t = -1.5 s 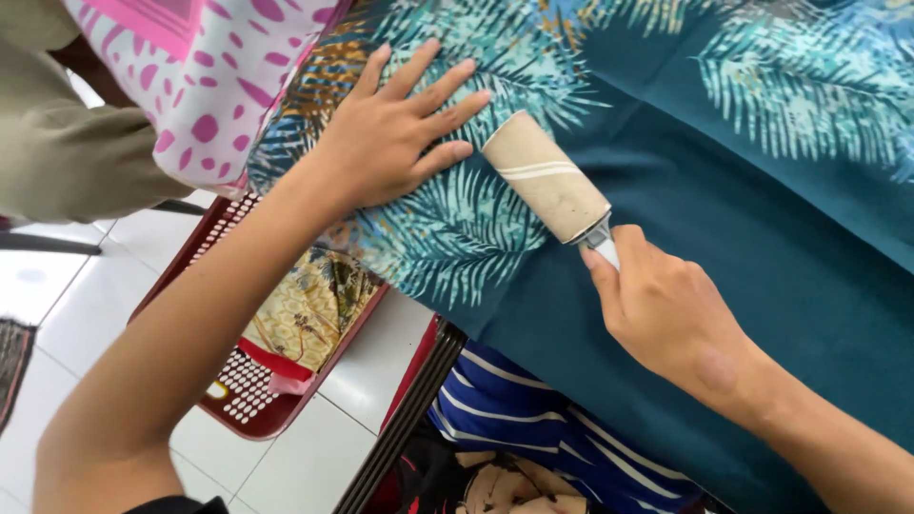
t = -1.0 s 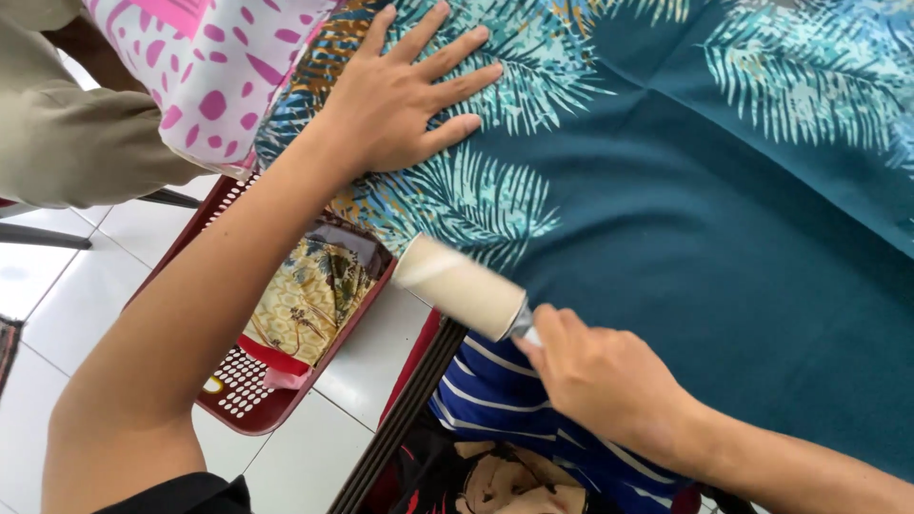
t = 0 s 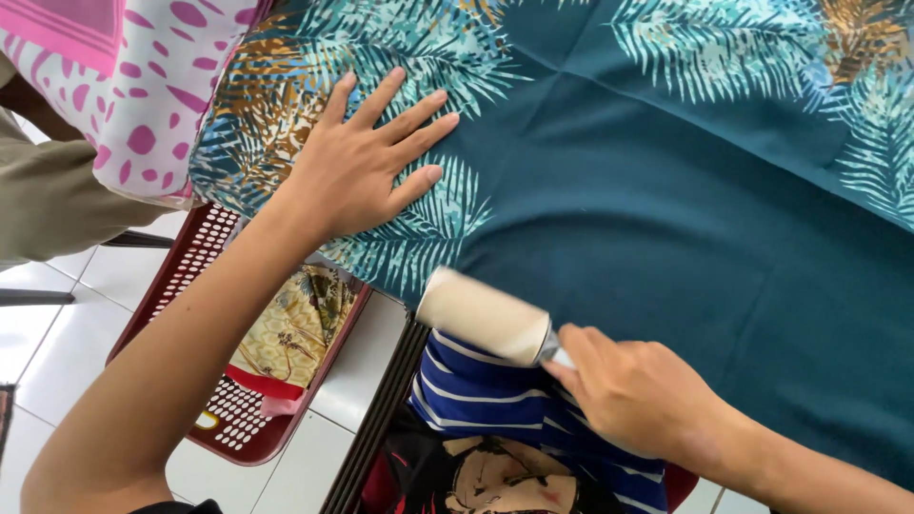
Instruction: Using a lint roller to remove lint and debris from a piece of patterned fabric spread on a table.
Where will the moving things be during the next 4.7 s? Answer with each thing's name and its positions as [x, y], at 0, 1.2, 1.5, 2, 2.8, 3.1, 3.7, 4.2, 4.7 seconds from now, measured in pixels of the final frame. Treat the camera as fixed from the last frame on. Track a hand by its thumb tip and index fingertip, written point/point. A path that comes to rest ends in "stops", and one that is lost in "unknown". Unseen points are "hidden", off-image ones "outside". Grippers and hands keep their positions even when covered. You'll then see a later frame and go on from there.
lint roller: [493, 320] [527, 327] [624, 193] [574, 299] [659, 204] [653, 189] [538, 302] [700, 203] [707, 218]
left hand: [440, 174]/[456, 112] [551, 115]/[583, 70] [551, 115]/[583, 69] [536, 113]/[553, 76] [562, 376]/[556, 370] [549, 254]/[553, 217] [491, 172]/[517, 127] [604, 162]/[642, 116] [609, 163]/[640, 116]
right hand: [553, 366]/[581, 364] [590, 371]/[609, 359] [660, 275]/[680, 274] [635, 364]/[649, 352] [691, 275]/[705, 285] [685, 260]/[707, 269] [595, 353]/[621, 349] [728, 287]/[748, 283] [731, 295]/[755, 301]

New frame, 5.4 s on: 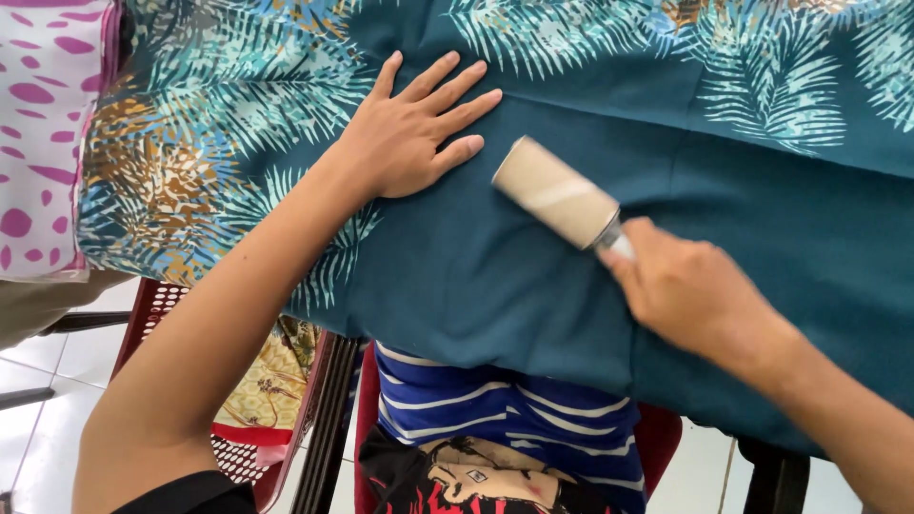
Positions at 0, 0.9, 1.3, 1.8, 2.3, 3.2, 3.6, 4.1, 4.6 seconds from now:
lint roller: [564, 198] [497, 285] [581, 225] [554, 359] [584, 218] [645, 336] [693, 214] [628, 387] [712, 261]
left hand: [478, 143]/[500, 93] [479, 145]/[500, 93] [480, 142]/[505, 97] [513, 160]/[540, 114] [511, 157]/[537, 113] [592, 180]/[625, 138] [591, 174]/[620, 128] [588, 173]/[618, 127] [644, 189]/[682, 147]
right hand: [611, 263]/[632, 260] [558, 332]/[574, 323] [646, 283]/[649, 262] [622, 374]/[630, 351] [638, 275]/[663, 268] [714, 369]/[728, 352] [741, 286]/[767, 283] [727, 381]/[726, 375] [773, 310]/[798, 302]

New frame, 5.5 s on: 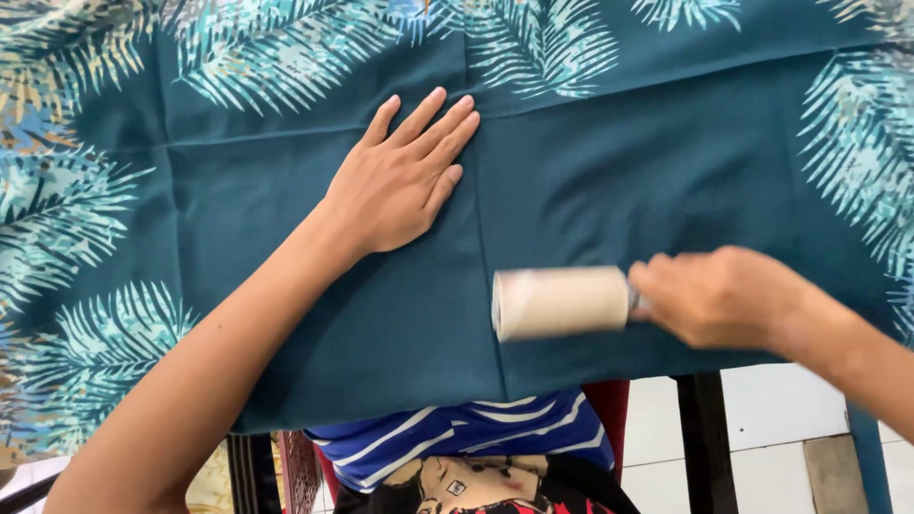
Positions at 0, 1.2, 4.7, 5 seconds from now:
lint roller: [570, 301] [699, 168] [704, 258] [661, 373]
left hand: [457, 170]/[477, 117] [612, 166]/[614, 59] unknown
right hand: [634, 306]/[642, 281] [800, 184]/[788, 153] [772, 313]/[783, 266] [766, 390]/[740, 341]

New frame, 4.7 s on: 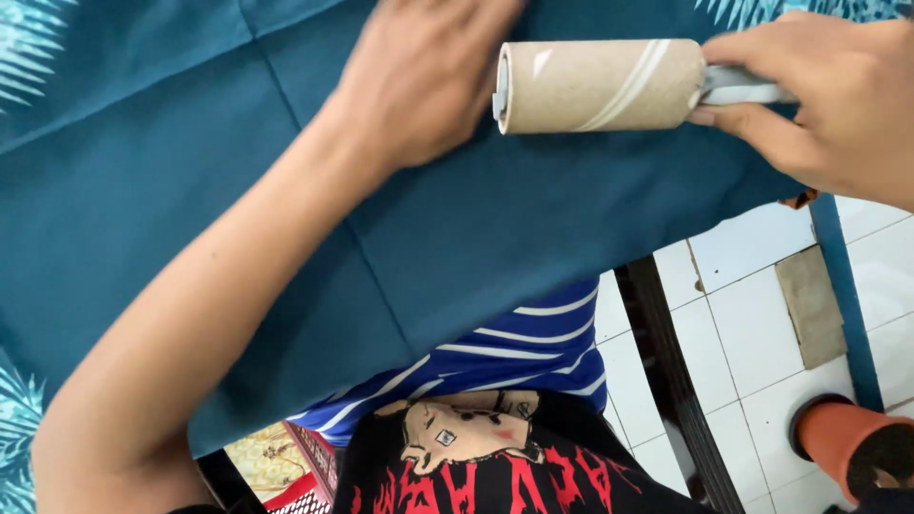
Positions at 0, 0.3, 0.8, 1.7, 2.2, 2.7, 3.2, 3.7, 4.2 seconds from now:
lint roller: [617, 86] [606, 233] [717, 89] [740, 204] [674, 142] [822, 47] [819, 159] [865, 141] [833, 165]
right hand: [703, 123]/[704, 61] [714, 210]/[677, 167] [823, 116]/[808, 50] [857, 168]/[802, 126] [802, 131]/[757, 85] outside/[905, 19] outside/[898, 122] [802, 217]/[876, 110] [811, 189]/[865, 155]

